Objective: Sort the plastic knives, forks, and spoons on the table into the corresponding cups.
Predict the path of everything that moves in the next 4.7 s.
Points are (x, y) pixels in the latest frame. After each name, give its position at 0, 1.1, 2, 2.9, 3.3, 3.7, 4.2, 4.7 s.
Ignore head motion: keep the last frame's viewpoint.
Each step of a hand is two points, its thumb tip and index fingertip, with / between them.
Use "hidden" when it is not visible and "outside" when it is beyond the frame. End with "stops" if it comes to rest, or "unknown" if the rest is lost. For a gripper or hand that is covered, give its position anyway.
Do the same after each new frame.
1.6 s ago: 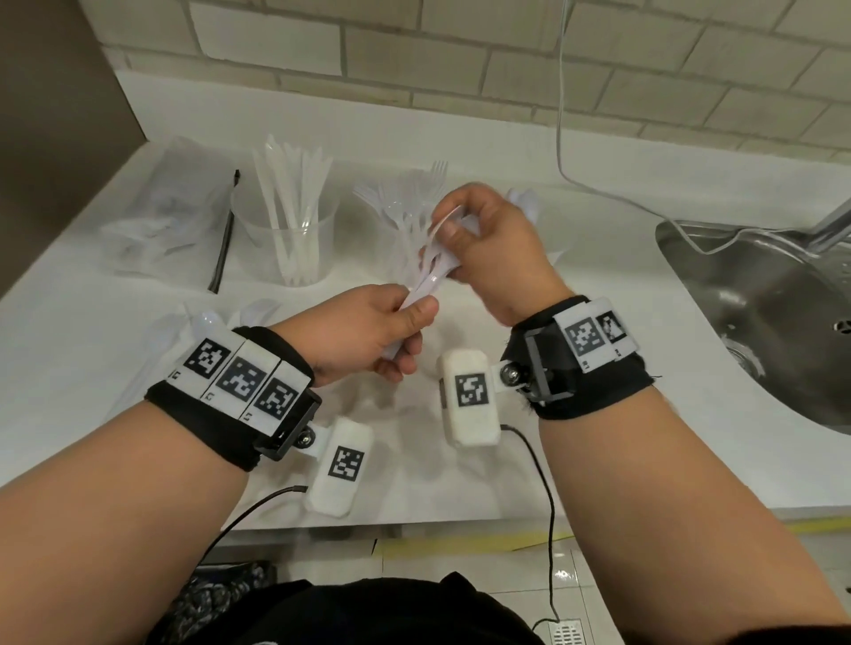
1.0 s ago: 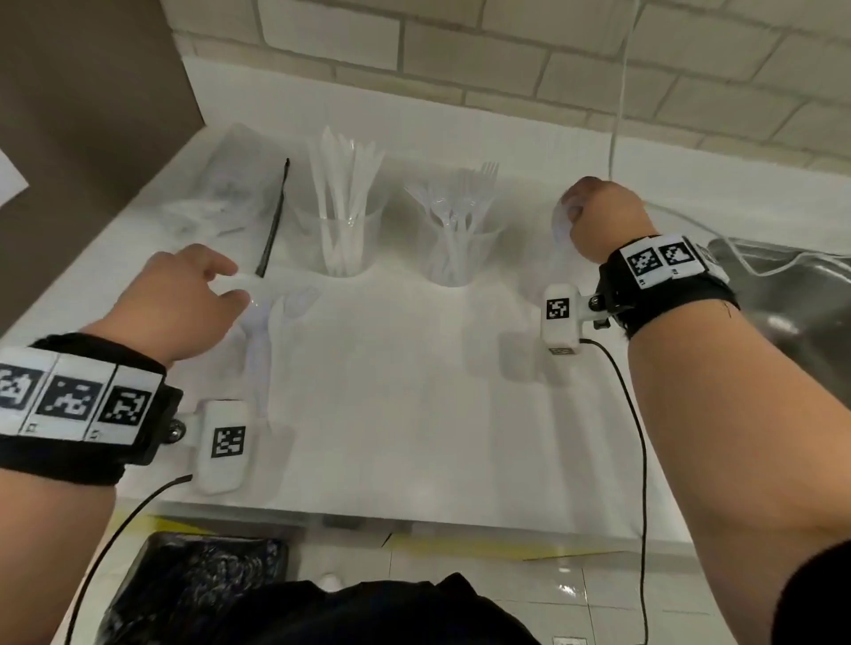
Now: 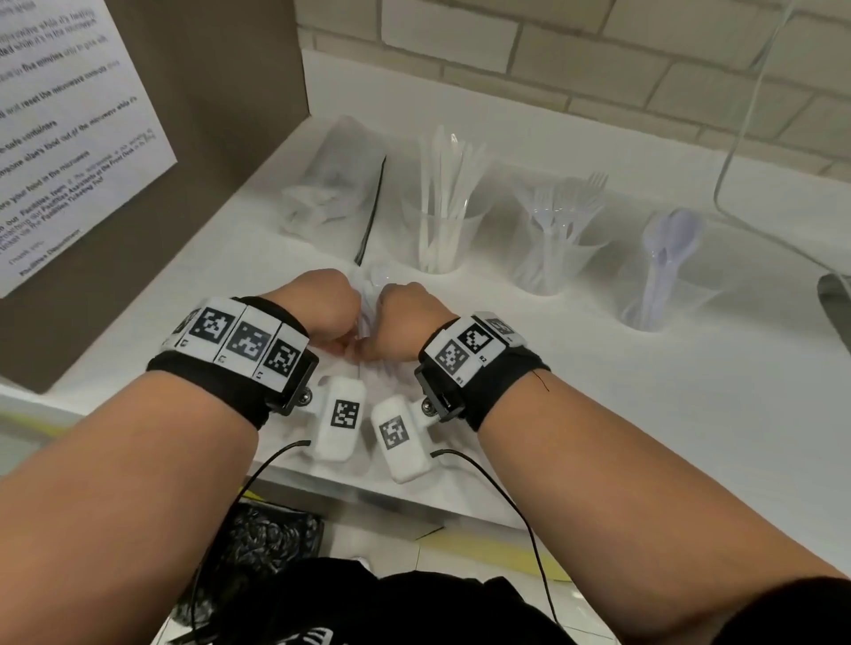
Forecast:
small bunch of plastic cutlery: (366, 309) (387, 323) (508, 225) (448, 274) (425, 235) (430, 247) (412, 265) (423, 265)
white plastic knife: hidden hidden hidden hidden hidden hidden (428, 219) (456, 232)
left hand: (354, 303)/(351, 322) (361, 301)/(372, 272) (469, 346)/(476, 327) (489, 288)/(493, 286) (444, 218)/(461, 256) (492, 244)/(458, 300) (445, 254)/(435, 278) (474, 293)/(461, 279)
right hand: (344, 359)/(383, 328) (410, 329)/(411, 319) (471, 234)/(480, 203) (390, 348)/(401, 339) (400, 313)/(393, 307) (386, 338)/(398, 368) (418, 236)/(446, 228) (455, 224)/(472, 231)

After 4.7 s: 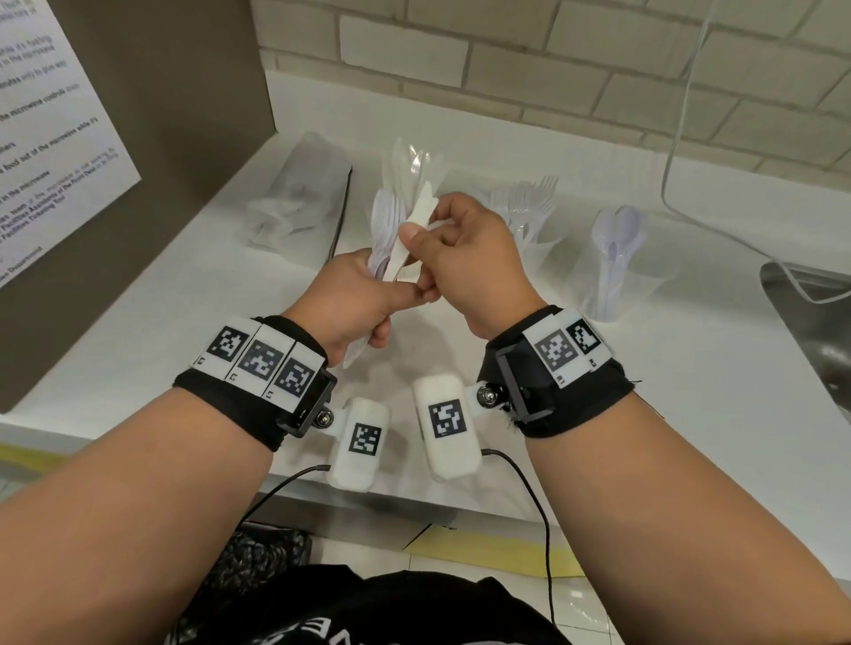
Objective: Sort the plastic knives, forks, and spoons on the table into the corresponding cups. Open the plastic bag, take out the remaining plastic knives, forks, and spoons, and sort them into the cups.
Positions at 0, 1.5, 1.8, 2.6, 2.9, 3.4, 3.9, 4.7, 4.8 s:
small bunch of plastic cutlery: (376, 263) (388, 257) (414, 250) (385, 228) (394, 233) (432, 245) (518, 263) hidden hidden
translucent plastic forks: hidden hidden hidden (542, 162) (549, 188) hidden hidden hidden hidden
left hand: (431, 289)/(419, 277) (383, 221)/(408, 267) (404, 227)/(422, 266) (385, 233)/(390, 252) (391, 239)/(400, 260) (429, 258)/(434, 268) (455, 305)/(451, 298) (268, 278)/(270, 271) (281, 252)/(277, 245)
right hand: (408, 226)/(425, 231) (420, 204)/(410, 224) (436, 213)/(426, 231) (560, 143)/(552, 126) (563, 167)/(551, 159) (493, 198)/(480, 195) (563, 217)/(561, 204) (458, 164)/(450, 150) (372, 196)/(367, 199)

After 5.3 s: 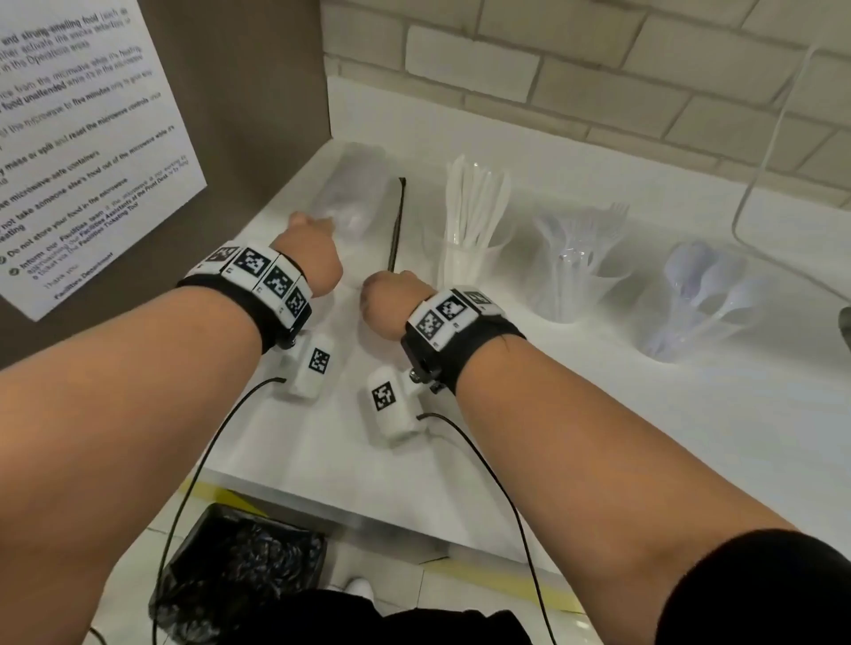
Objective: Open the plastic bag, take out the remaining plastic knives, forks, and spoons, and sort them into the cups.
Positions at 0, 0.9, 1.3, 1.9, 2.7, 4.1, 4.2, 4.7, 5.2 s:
clear plastic bag with black zipper: (352, 213) (421, 396) (457, 382) (527, 373) (508, 355) (499, 337) (493, 330) (483, 324) (471, 352)
large bunch of plastic cutlery: hidden (403, 433) (452, 427) (509, 418) (504, 422) hidden hidden hidden (468, 393)
left hand: (314, 259)/(325, 228) (418, 364)/(396, 349) (409, 304)/(401, 287) (529, 257)/(522, 243) (400, 201)/(413, 227) (492, 282)/(479, 278) (461, 266)/(471, 266) (466, 291)/(476, 284) (432, 328)/(503, 316)
right hand: (378, 309)/(376, 305) (476, 382)/(477, 321) (577, 332)/(556, 331) (515, 225)/(505, 204) (715, 249)/(696, 250) (567, 255)/(580, 243) (557, 246)/(564, 245) (517, 291)/(530, 248) (544, 302)/(530, 227)

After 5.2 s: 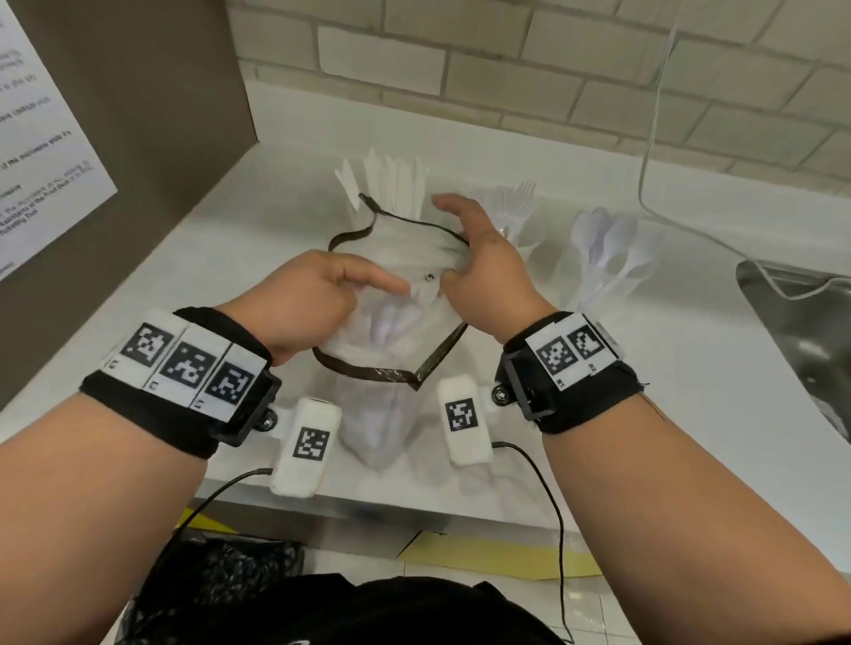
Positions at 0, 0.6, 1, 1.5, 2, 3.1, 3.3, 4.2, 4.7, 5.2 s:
clear plastic bag with black zipper: (392, 326) (394, 328) (394, 331) (375, 357) (364, 355) (356, 356) (354, 355) (363, 341) (374, 332) (376, 324)
large bunch of plastic cutlery: (383, 359) (390, 348) (378, 338) (370, 339) (351, 345) (352, 343) (351, 338) (346, 318) (341, 320) (350, 316)
left hand: (348, 305)/(410, 285) (381, 333)/(364, 261) (369, 362)/(338, 310) (378, 373)/(337, 330) (343, 326)/(316, 294) (343, 345)/(326, 313) (311, 337)/(319, 308) (295, 322)/(319, 270) (316, 335)/(326, 277) (291, 306)/(326, 256)
right hand: (454, 271)/(434, 204) (415, 329)/(414, 238) (441, 315)/(408, 267) (374, 363)/(393, 345) (363, 357)/(370, 346) (347, 361)/(384, 360) (343, 373)/(365, 353) (354, 346)/(375, 341) (347, 346)/(352, 329) (347, 343)/(361, 325)

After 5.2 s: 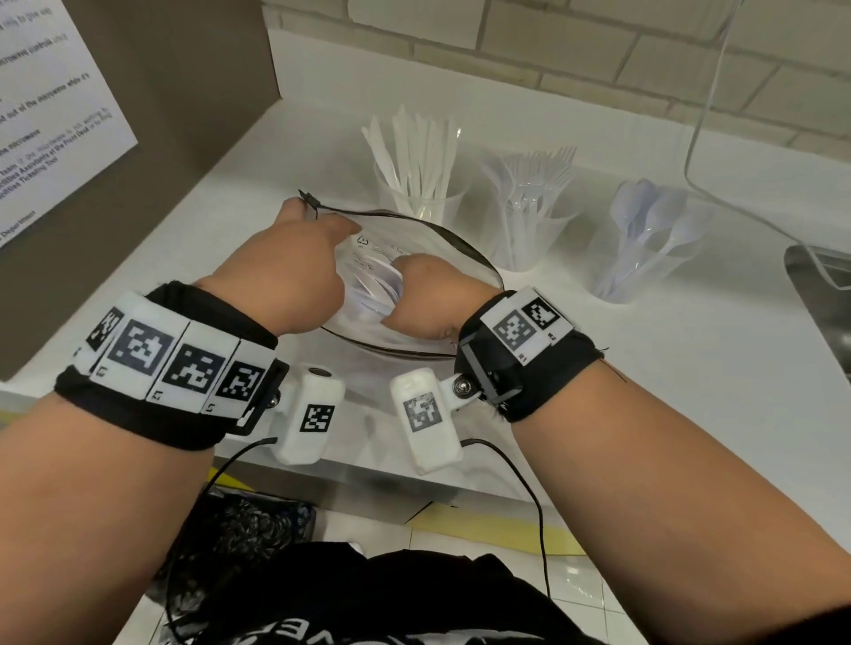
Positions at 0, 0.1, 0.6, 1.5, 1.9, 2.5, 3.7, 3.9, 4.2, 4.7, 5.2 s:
clear plastic bag with black zipper: (399, 293) (401, 292) (405, 302) (380, 315) (351, 271) (218, 230) stops
large bunch of plastic cutlery: (372, 283) (373, 280) (385, 289) (431, 251) (532, 166) (501, 227) (409, 238) (364, 223) (396, 260) (408, 259) (411, 259)
white plastic knives: hidden hidden hidden hidden hidden hidden hidden hidden (409, 197) (462, 208) (504, 217)
left hand: (312, 269)/(349, 218) (307, 274)/(353, 220) (351, 281)/(340, 281) (332, 301)/(380, 285) (270, 261)/(304, 230) (320, 175)/(321, 131) (456, 241)/(469, 249) (416, 218)/(409, 225) (439, 265)/(432, 244) (447, 274)/(427, 259) (443, 270)/(414, 255)
right hand: (369, 311)/(383, 293) (360, 304)/(380, 287) (370, 318)/(389, 280) (411, 298)/(386, 256) (493, 165)/(505, 139) (466, 219)/(482, 205) (374, 326)/(364, 297) (392, 274)/(423, 261) (419, 215)/(435, 179) (482, 159)/(484, 162) (445, 195)/(468, 189)

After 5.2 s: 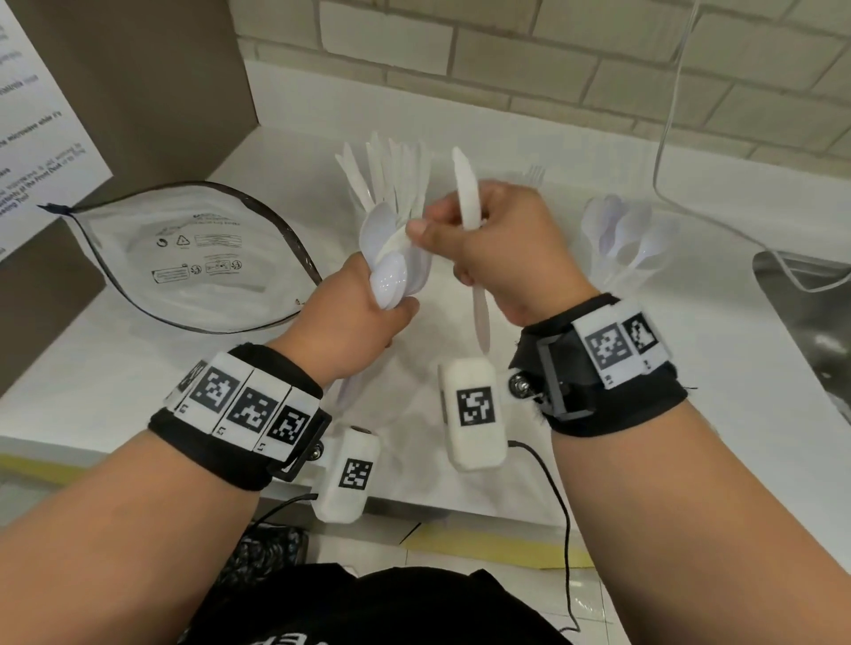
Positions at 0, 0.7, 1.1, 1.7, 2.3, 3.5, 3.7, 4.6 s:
large bunch of plastic cutlery: (386, 282) (406, 283) (375, 298) (320, 294) (359, 288) (396, 296) (400, 297) (396, 279)
white plastic knives: (472, 239) (574, 144) (514, 222) (431, 105) hidden hidden hidden hidden
left hand: (418, 292)/(389, 277) (438, 308)/(418, 287) (410, 284)/(437, 288) (342, 267)/(372, 269) (388, 261)/(407, 277) (419, 277)/(443, 270) (426, 277)/(444, 270) (413, 262)/(415, 274)
right hand: (414, 220)/(435, 214) (623, 82)/(607, 81) (491, 173)/(477, 186) (421, 71)/(400, 76) (373, 148)/(381, 165) (437, 230)/(418, 232) (427, 232)/(419, 233) (454, 237)/(443, 235)

